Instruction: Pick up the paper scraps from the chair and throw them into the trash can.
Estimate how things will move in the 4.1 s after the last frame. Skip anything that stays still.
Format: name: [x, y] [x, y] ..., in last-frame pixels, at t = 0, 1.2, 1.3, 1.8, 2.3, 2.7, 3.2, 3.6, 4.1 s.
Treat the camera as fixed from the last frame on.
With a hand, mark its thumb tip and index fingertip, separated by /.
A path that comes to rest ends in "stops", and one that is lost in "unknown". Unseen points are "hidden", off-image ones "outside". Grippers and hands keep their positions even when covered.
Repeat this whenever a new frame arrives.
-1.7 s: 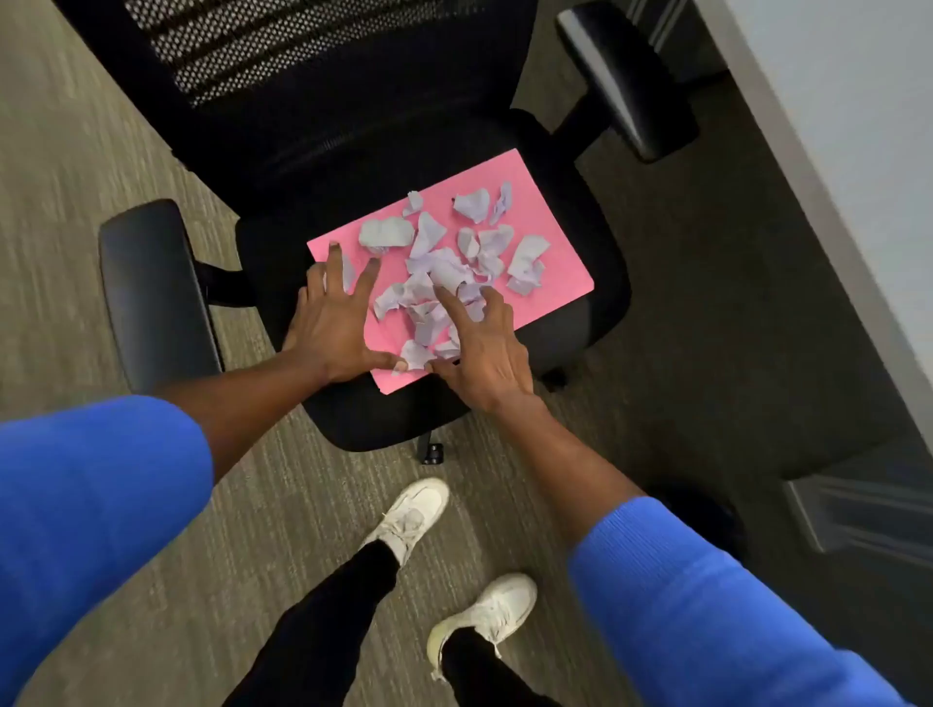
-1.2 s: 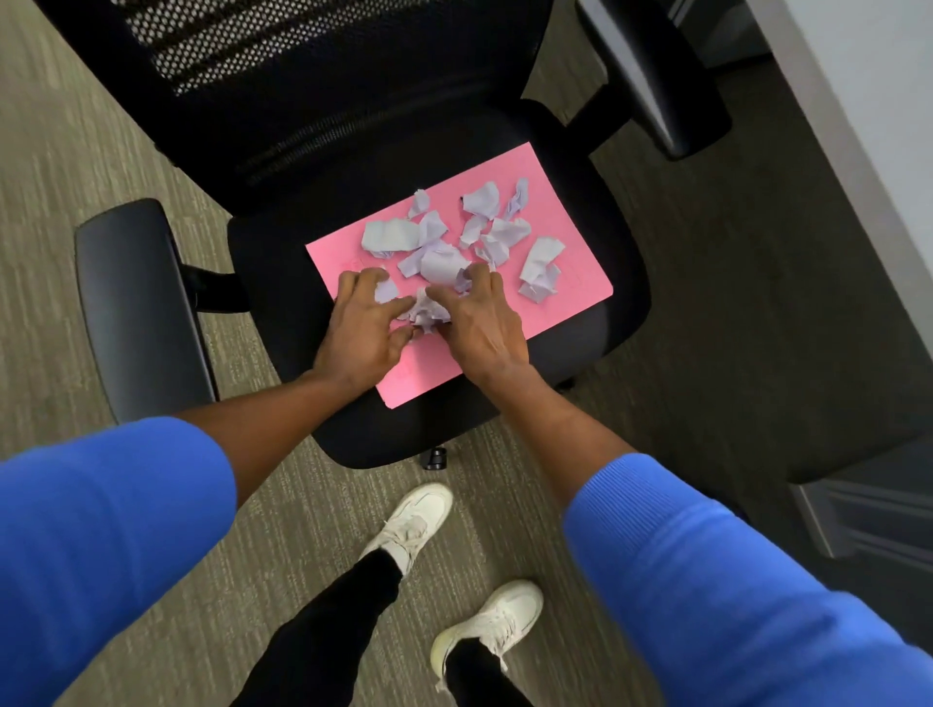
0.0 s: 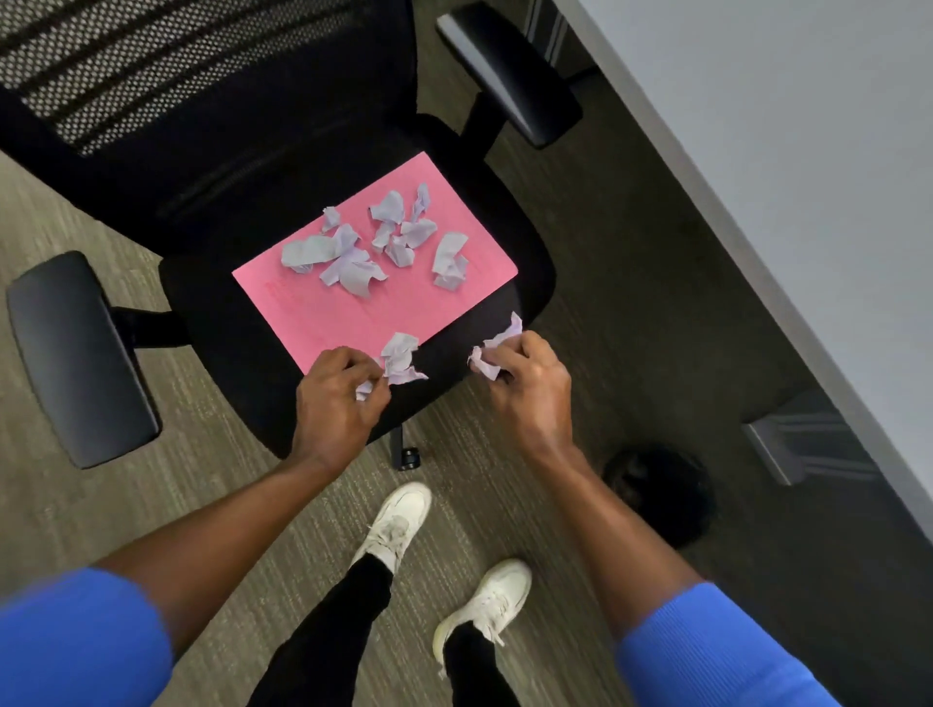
bunch of crumpled white paper scraps: [394, 363] [669, 500] [666, 494] [656, 500] hidden hidden hidden hidden hidden
bunch of crumpled white paper scraps: [496, 347] [693, 510] [690, 505] hidden hidden hidden hidden hidden hidden
bunch of crumpled white paper scraps: [335, 259] [335, 259] [335, 259] [335, 259] [335, 259] [335, 259] [335, 259] [345, 261] [370, 303]
bunch of crumpled white paper scraps: [434, 252] [434, 252] [434, 252] [434, 252] [434, 252] [434, 252] [434, 252] [410, 243] [433, 281]
left hand: [380, 383]/[377, 382] [651, 500]/[653, 496] [651, 492]/[650, 487] [649, 495]/[651, 489] [626, 482]/[627, 480] [524, 398]/[524, 391] [394, 280]/[307, 233] [358, 280]/[339, 248] [357, 314]/[359, 294]
right hand: [486, 365]/[483, 353] [679, 514]/[682, 509] [679, 508]/[682, 505] [691, 522]/[687, 505] [656, 487]/[656, 472] [574, 402]/[577, 375] [421, 300]/[445, 234] [381, 264]/[399, 224] [417, 281]/[422, 274]

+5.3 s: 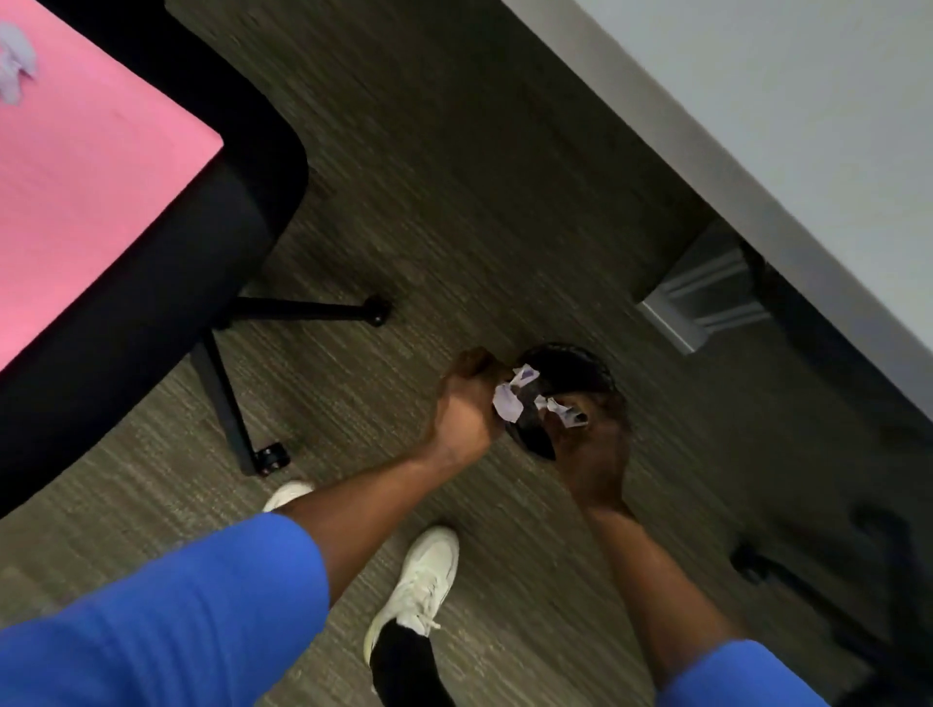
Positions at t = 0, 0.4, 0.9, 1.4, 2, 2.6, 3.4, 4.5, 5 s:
bunch of crumpled white paper scraps: [512, 394] [541, 402] [548, 400] [537, 392] hidden hidden hidden hidden hidden
bunch of crumpled white paper scraps: [563, 411] [589, 412] hidden hidden hidden hidden hidden hidden hidden
small white paper scrap: outside outside outside outside outside outside outside [183, 255] [517, 378]
bunch of crumpled white paper scraps: [12, 58] [12, 58] [12, 58] [12, 58] [12, 58] [12, 58] [29, 125] [382, 393] [557, 423]
left hand: [500, 401]/[505, 388] [536, 410]/[539, 395] [566, 419]/[539, 376] [548, 424]/[541, 425] [347, 349]/[342, 364] outside outside [172, 256]/[181, 263] [508, 388]/[511, 391]
right hand: [545, 409]/[556, 402] [574, 415]/[589, 405] [581, 421]/[581, 399] [564, 427]/[569, 401] [389, 314]/[382, 267] [53, 142]/outside outside [370, 415]/[353, 387] [556, 437]/[547, 422]

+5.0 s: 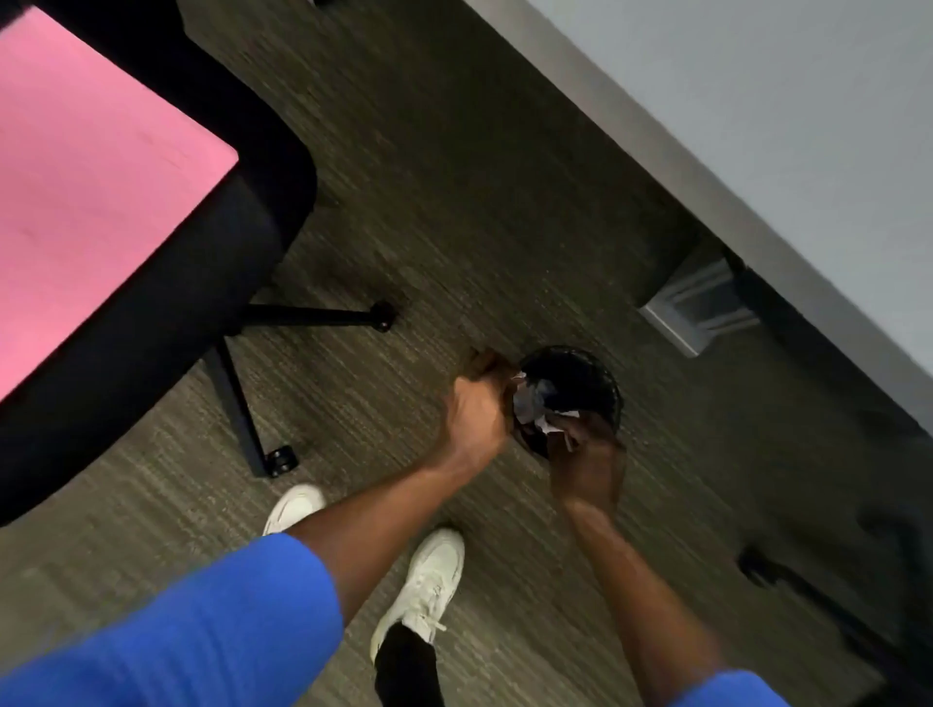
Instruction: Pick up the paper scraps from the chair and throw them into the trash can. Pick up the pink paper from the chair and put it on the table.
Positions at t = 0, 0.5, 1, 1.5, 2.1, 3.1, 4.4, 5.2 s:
small white paper scrap: [518, 379] [559, 403] hidden hidden hidden hidden hidden hidden
bunch of crumpled white paper scraps: [558, 424] [595, 405] hidden hidden hidden hidden hidden hidden
pink paper folder: [80, 182] [80, 182] [80, 182] [80, 182] [80, 182] [70, 243] [276, 398] [479, 244]
left hand: [509, 389]/[512, 392] [560, 406]/[558, 387] [554, 432]/[556, 394] [493, 410]/[489, 390] [219, 301]/[224, 298] outside [2, 427]/outside unknown
right hand: [557, 437]/[549, 422] [590, 405]/[592, 396] [581, 414]/[587, 394] [515, 401]/[517, 384] [303, 345]/[299, 325] [102, 298]/[173, 244] [408, 513]/[470, 373] unknown

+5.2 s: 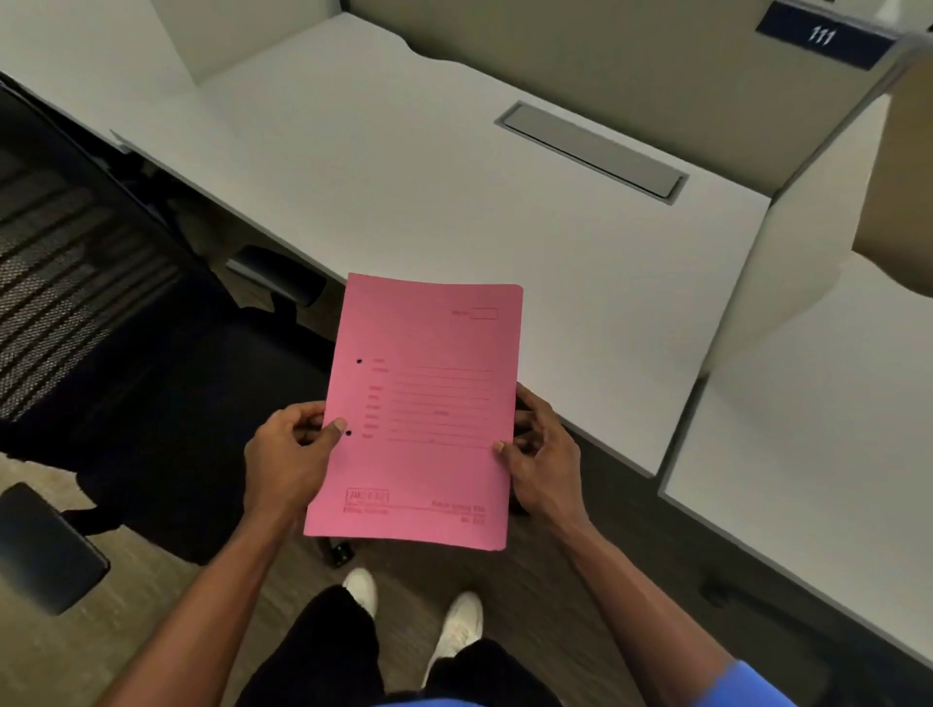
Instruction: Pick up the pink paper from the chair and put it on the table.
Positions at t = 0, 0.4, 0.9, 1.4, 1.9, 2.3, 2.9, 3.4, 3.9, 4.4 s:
pink paper folder: [423, 410] [429, 381] [402, 296] [391, 236] [414, 179] [435, 151] [452, 119] [460, 114] [462, 114] [456, 104]
left hand: [338, 420]/[327, 404] [344, 386]/[334, 374] [325, 287]/[319, 278] [318, 215]/[311, 207] [356, 153]/[355, 152] [394, 129]/[392, 128] [425, 119]/[415, 101] [436, 112]/[425, 91] [437, 112]/[427, 90] [432, 105]/[427, 96]
right hand: [497, 438]/[519, 384] [500, 409]/[521, 355] [449, 298]/[473, 262] [431, 242]/[453, 202] [449, 199]/[469, 152] [463, 173]/[485, 133] [469, 132]/[485, 118] [479, 125]/[487, 115] [479, 128]/[486, 122] [480, 133]/[490, 123]

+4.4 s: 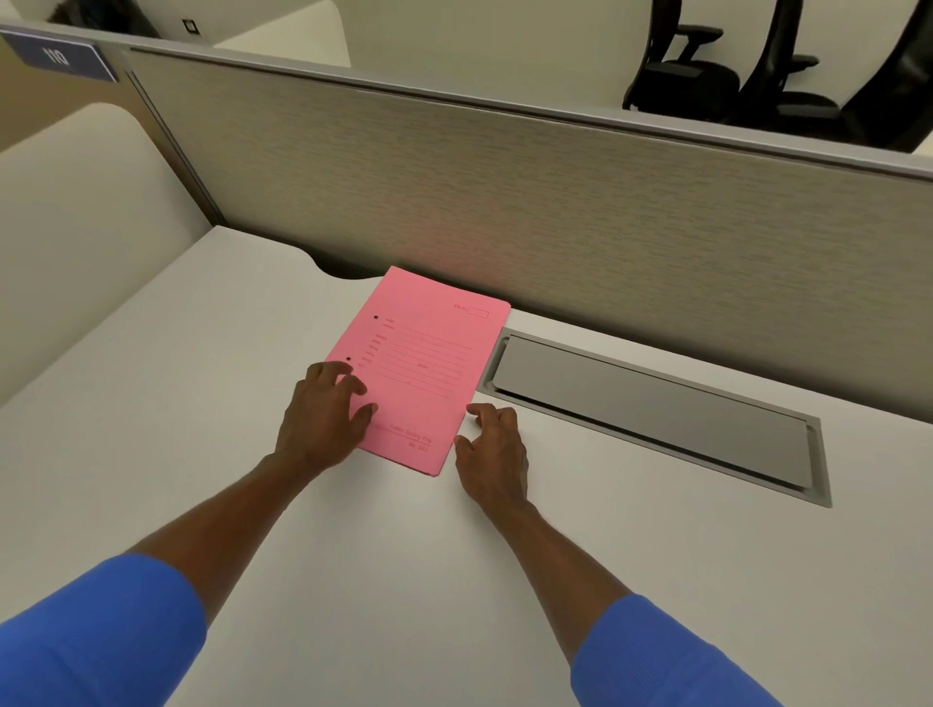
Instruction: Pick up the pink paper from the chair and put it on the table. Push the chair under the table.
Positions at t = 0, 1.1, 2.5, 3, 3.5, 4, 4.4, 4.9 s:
left hand: [370, 411]/[357, 391] outside unknown
right hand: [462, 435]/[473, 407] outside outside outside unknown

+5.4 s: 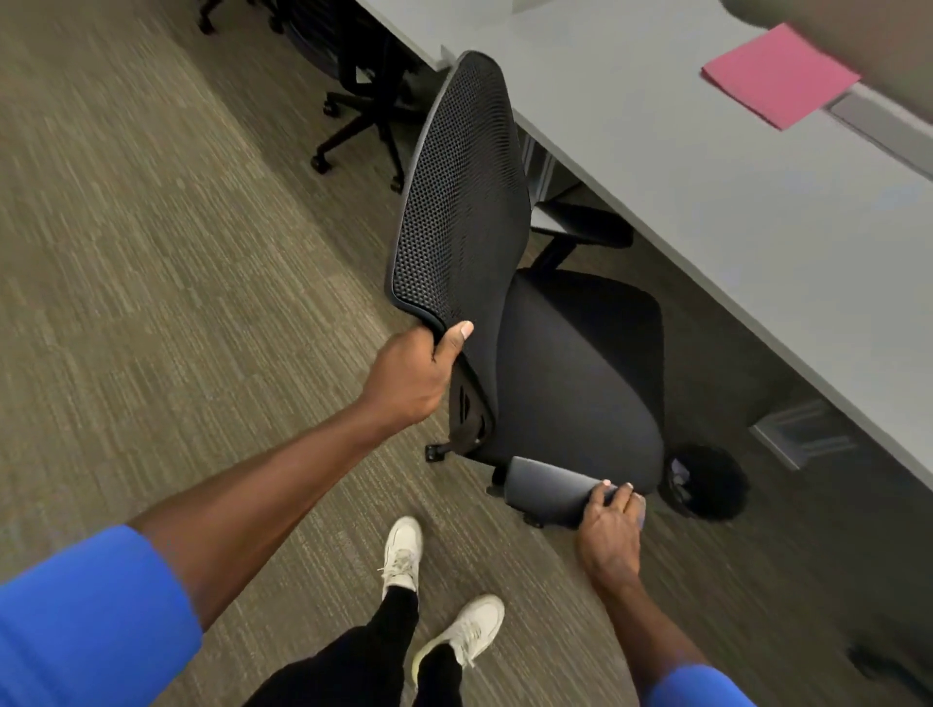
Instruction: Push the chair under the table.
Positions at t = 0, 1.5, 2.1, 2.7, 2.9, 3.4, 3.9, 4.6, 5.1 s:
black mesh-back office chair: [510, 357] [567, 386] [568, 387] [571, 381] [582, 372] [610, 347] [624, 322] [632, 292] [633, 294]
left hand: [464, 321]/[441, 359] [494, 248]/[489, 222] [481, 243]/[483, 232] [497, 222]/[497, 222] [518, 214]/[514, 218] [581, 184]/[567, 191] [615, 152]/[598, 161] [629, 106]/[613, 117] [637, 94]/[611, 114]
right hand: [604, 517]/[617, 481] [575, 391]/[618, 423] [671, 419]/[675, 450] [696, 399]/[699, 430] [727, 394]/[724, 424] [784, 332]/[782, 367] [811, 276]/[808, 316] [808, 218]/[806, 255] [815, 214]/[810, 254]

